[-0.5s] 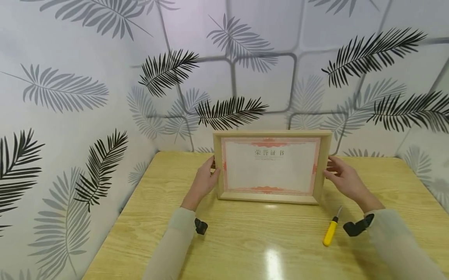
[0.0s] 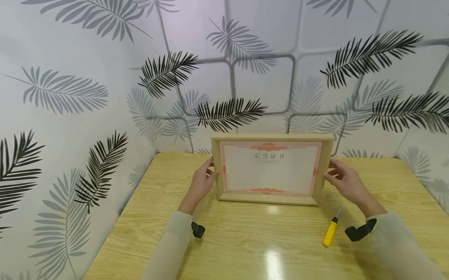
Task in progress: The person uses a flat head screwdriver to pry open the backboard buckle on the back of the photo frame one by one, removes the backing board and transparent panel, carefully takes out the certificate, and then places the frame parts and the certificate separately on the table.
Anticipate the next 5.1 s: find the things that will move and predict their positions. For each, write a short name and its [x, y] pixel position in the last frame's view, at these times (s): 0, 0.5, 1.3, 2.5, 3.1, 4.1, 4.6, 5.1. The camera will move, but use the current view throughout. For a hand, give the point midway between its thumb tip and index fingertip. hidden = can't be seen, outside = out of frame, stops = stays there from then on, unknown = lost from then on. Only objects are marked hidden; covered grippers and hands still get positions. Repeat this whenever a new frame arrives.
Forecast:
wooden photo frame: [270, 170] [270, 170] [272, 174] [268, 197] stops
left hand: [220, 160] [219, 163] [218, 169] [221, 188] stops
right hand: [316, 164] [317, 169] [319, 174] [309, 192] [306, 195] [311, 199] [328, 221] [321, 216]

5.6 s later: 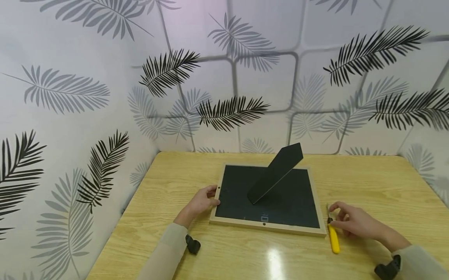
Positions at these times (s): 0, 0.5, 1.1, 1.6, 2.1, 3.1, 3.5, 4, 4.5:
wooden photo frame: [268, 197] [268, 197] [270, 197] [284, 199] [291, 201] stops
yellow-handled screwdriver: [333, 233] [335, 228] [339, 205] [295, 192] [275, 181] [271, 178] stops
left hand: [220, 188] [221, 189] [223, 190] [236, 194] [241, 193] [245, 180] stops
right hand: [321, 211] [319, 214] [328, 196] [289, 186] [270, 176] [270, 172] stops

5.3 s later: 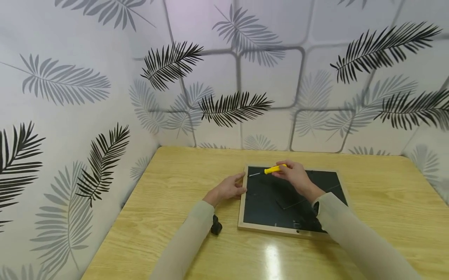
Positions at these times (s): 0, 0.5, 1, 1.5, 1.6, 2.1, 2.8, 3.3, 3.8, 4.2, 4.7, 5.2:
yellow-handled screwdriver: [269, 170] [269, 170] [264, 166] [264, 166] [264, 167] [257, 164] [250, 163] [252, 163] [257, 157] [283, 176] [280, 191] [279, 192]
left hand: [246, 177] [246, 177] [246, 177] [246, 178] [245, 177] [245, 177] [245, 177] [246, 177] [245, 178] [247, 190] [250, 189] [251, 190]
right hand: [274, 163] [272, 163] [265, 156] [267, 155] [266, 156] [256, 155] [248, 150] [250, 150] [256, 145] [288, 162] [289, 180] [289, 181]

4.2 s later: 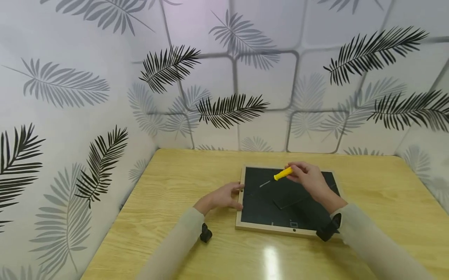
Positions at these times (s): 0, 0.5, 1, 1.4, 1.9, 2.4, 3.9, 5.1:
yellow-handled screwdriver: [279, 176] [277, 191] [275, 191] [274, 194] [270, 189] [259, 183] [256, 182] [286, 177]
right hand: [284, 163] [285, 180] [285, 181] [284, 185] [276, 178] [261, 170] [255, 166] [291, 163]

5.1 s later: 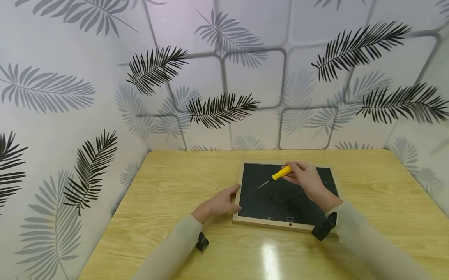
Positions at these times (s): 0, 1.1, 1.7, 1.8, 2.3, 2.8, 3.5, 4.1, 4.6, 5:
wooden photo frame: [288, 195] [284, 202] [285, 202] [285, 202] [289, 207] [286, 207] stops
yellow-handled screwdriver: [278, 175] [305, 179] [309, 180] [309, 181] [307, 182] [298, 179] [280, 181] [277, 183] stops
left hand: [241, 190] [231, 181] [231, 182] [231, 182] [237, 170] [243, 186] [249, 185] stops
right hand: [282, 161] [310, 164] [314, 165] [315, 165] [314, 167] [303, 165] [288, 170] [286, 173] stops

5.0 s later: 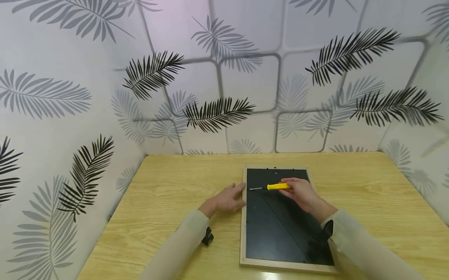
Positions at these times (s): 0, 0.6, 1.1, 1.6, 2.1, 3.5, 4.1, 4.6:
wooden photo frame: [283, 212] [284, 213] [285, 213] [285, 212] hidden [284, 210] [286, 196] [287, 196]
yellow-handled screwdriver: [273, 187] [267, 183] [258, 179] [254, 179] [253, 177] [282, 181] [281, 200] [283, 200]
right hand: [281, 178] [272, 173] [260, 167] [253, 166] [252, 163] [287, 168] [287, 188] [288, 192]

